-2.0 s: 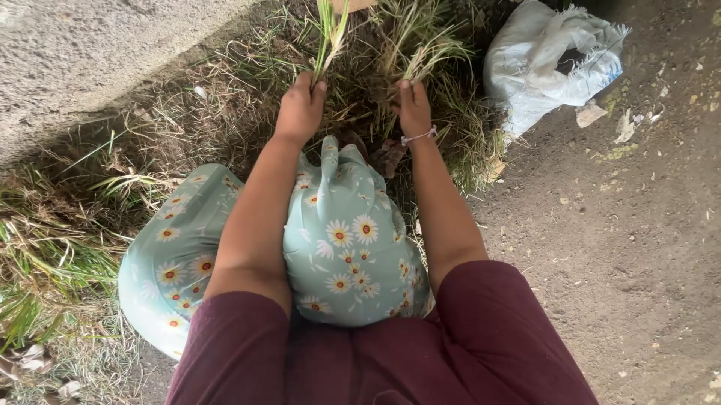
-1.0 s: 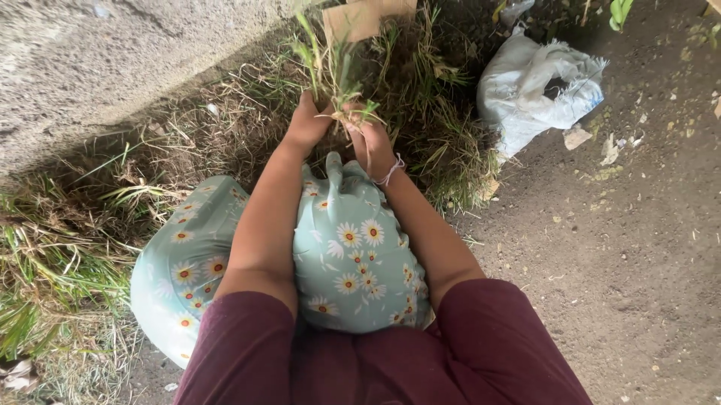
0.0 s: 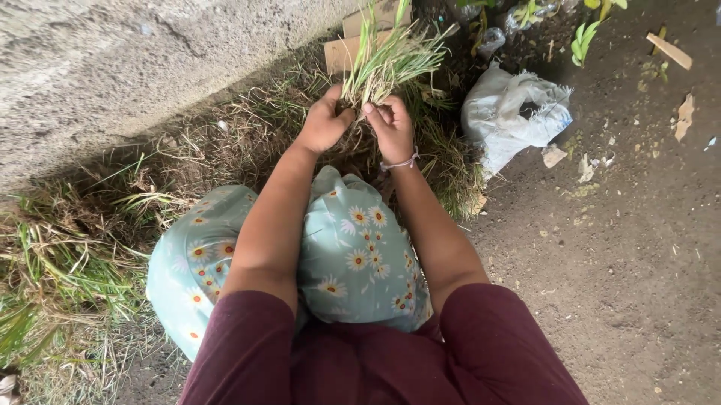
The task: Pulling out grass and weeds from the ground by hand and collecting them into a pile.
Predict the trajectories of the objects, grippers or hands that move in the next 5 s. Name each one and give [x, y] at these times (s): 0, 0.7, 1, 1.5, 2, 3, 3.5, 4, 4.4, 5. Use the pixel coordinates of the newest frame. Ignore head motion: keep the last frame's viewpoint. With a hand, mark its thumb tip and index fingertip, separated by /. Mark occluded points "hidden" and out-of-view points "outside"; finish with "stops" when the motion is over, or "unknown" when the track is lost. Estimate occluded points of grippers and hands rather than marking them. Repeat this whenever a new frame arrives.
bunch of green grass: [381, 65] [366, 46] [336, 58] [243, 82] [188, 100] [113, 151] [36, 191] [24, 200] [48, 203] [39, 205]
left hand: [358, 112]/[357, 94] [344, 110]/[341, 75] [309, 106]/[304, 87] [253, 120]/[230, 104] [237, 141]/[191, 97] [171, 162]/[146, 145] [49, 191]/[64, 185] [41, 196]/[9, 184] [60, 214]/[30, 191] [65, 224]/[14, 194]
right hand: [366, 106]/[376, 104] [338, 88]/[357, 91] [302, 91]/[312, 94] [206, 109]/[260, 123] [188, 131]/[193, 115] [171, 175]/[147, 124] [198, 169]/[195, 153] [198, 157]/[199, 144] [202, 154]/[203, 142] [206, 152]/[205, 141]

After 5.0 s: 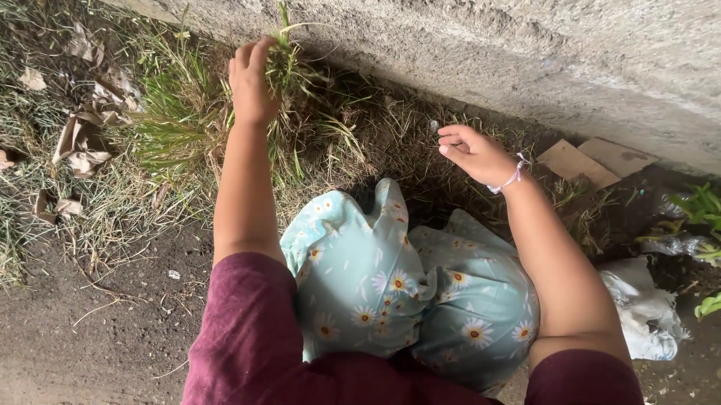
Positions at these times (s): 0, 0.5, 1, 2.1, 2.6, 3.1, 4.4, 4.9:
bunch of green grass: [284, 65] [276, 64] [287, 64] [313, 85] hidden hidden hidden hidden
left hand: [270, 87]/[273, 40] [250, 89]/[264, 64] [271, 76]/[274, 42] [539, 162]/[560, 156] [542, 191]/[536, 188] [514, 192]/[512, 192] [492, 163]/[488, 162] [488, 162]/[484, 160]
right hand: [443, 149]/[439, 134] [445, 148]/[442, 134] [469, 147]/[466, 132] [622, 228]/[624, 224] [549, 217]/[549, 213] [535, 198]/[538, 194] [484, 185]/[502, 167] [506, 184]/[504, 183]

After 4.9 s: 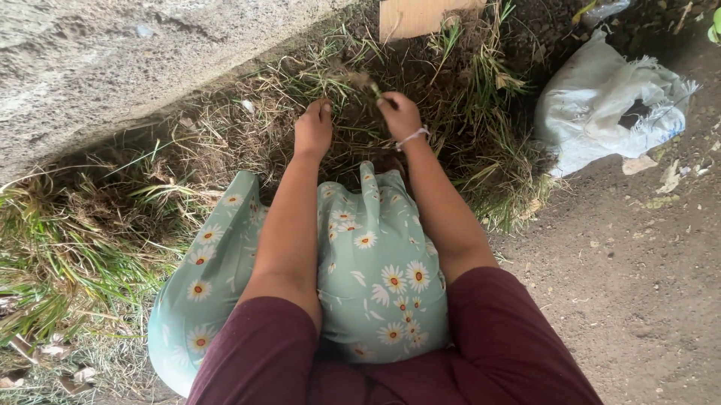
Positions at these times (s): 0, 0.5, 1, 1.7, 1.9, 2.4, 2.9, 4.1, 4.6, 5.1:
clump of weeds with soil-covered roots: [365, 84] [360, 81] [319, 84] [318, 78] [333, 75] [341, 81] [344, 79] [354, 82] [324, 81] [327, 81]
left hand: [324, 107]/[327, 102] [354, 99]/[358, 101] [325, 95]/[336, 100] [324, 101]/[331, 102] [331, 100]/[329, 97] [342, 99]/[342, 104] [338, 100]/[340, 100] [362, 103]/[356, 111] [323, 103]/[327, 111] [324, 104]/[329, 114]
right hand: [374, 101]/[377, 97] [370, 111]/[370, 108] [370, 114]/[372, 117] [385, 98]/[403, 78] [382, 91]/[378, 77] [393, 85]/[386, 79] [359, 120]/[359, 98] [352, 122]/[354, 115] [373, 101]/[374, 77] [377, 111]/[381, 102]

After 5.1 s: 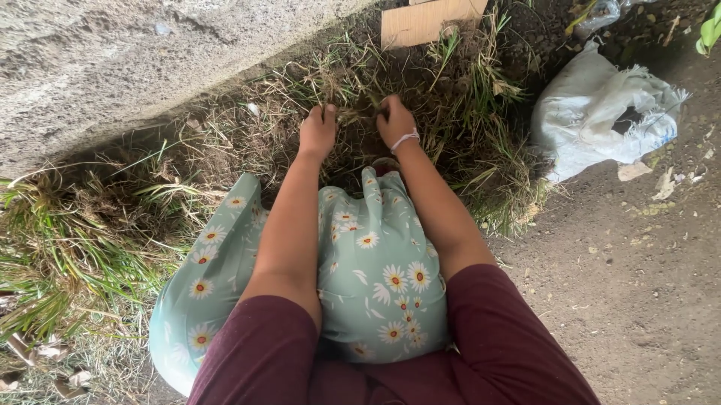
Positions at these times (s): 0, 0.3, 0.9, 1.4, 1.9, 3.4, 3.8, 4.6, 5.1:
clump of weeds with soil-covered roots: [330, 85] [331, 85] [355, 105] [335, 109] [316, 86] [360, 90] [340, 88] [339, 82] [355, 83]
left hand: [327, 107]/[331, 117] [329, 104]/[332, 113] [359, 121]/[355, 133] [327, 113]/[327, 125] [328, 104]/[325, 116] [367, 119]/[359, 131] [349, 110]/[344, 125] [356, 109]/[342, 121] [356, 108]/[336, 104]
right hand: [378, 115]/[382, 106] [380, 113]/[377, 100] [356, 129]/[359, 107] [377, 108]/[378, 91] [375, 111]/[370, 105] [415, 99]/[417, 92] [423, 96]/[425, 80] [417, 100]/[413, 88] [399, 125]/[390, 124]

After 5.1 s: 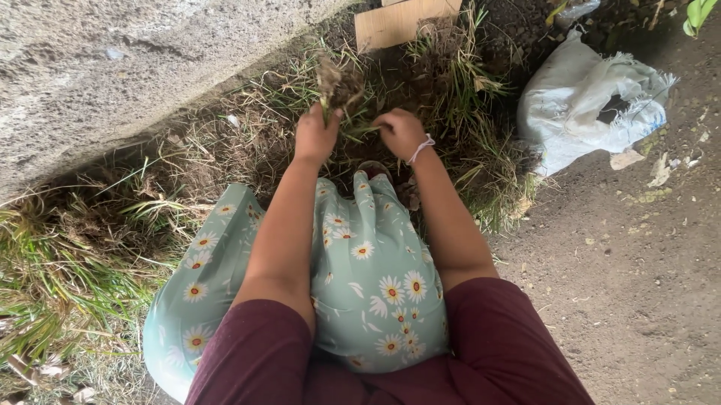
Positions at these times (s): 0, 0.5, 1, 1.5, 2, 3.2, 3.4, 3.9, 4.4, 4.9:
clump of weeds with soil-covered roots: [336, 87] [360, 101] [341, 98] [336, 97] [337, 94] [305, 98] [312, 91] [293, 82] [245, 96] [150, 122]
left hand: [339, 112]/[320, 109] [363, 131]/[349, 128] [346, 123]/[336, 128] [345, 124]/[326, 120] [343, 121]/[325, 119] [311, 125]/[308, 135] [315, 123]/[305, 124] [310, 121]/[304, 126] [260, 146]/[253, 135] [164, 178]/[157, 176]
right hand: [382, 127]/[374, 126] [373, 117]/[375, 107] [429, 99]/[426, 83] [417, 98]/[419, 87] [369, 126]/[364, 116] [354, 119]/[360, 101] [345, 111]/[355, 91] [317, 102]/[320, 85] [267, 150]/[266, 103] [185, 201]/[166, 159]

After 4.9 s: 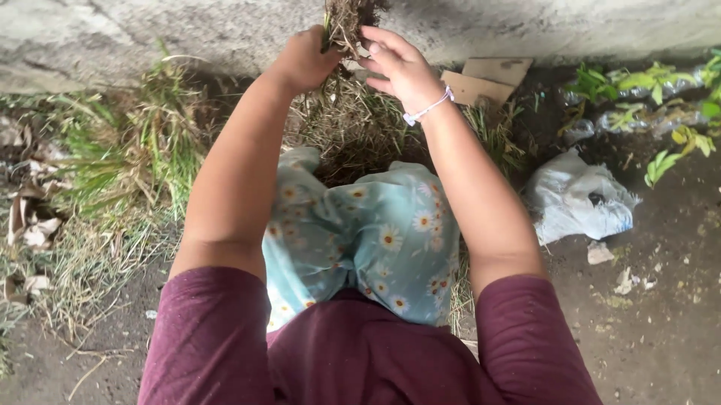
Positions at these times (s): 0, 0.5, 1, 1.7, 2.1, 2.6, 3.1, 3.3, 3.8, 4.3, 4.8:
clump of weeds with soil-covered roots: [347, 23] [246, 43] [151, 68] [129, 92] [129, 95] [134, 101] stops
left hand: [341, 51]/[331, 52] [251, 68]/[236, 77] [160, 89]/[151, 88] [154, 120]/[154, 122] [154, 139]/[129, 104] [170, 145]/[158, 115] [173, 129]/[154, 100] [188, 104]/[166, 80] [265, 62]/[266, 46] [372, 54]/[377, 44] [429, 92]/[434, 85]
right hand: [372, 48]/[365, 30] [316, 69]/[309, 56] [318, 91]/[312, 84] [319, 92]/[315, 90] [325, 90]/[318, 86] [332, 85]/[324, 82] [348, 73]/[339, 68] [357, 69]/[349, 64] [419, 51]/[412, 43] [487, 62]/[486, 50] [539, 115]/[538, 107]

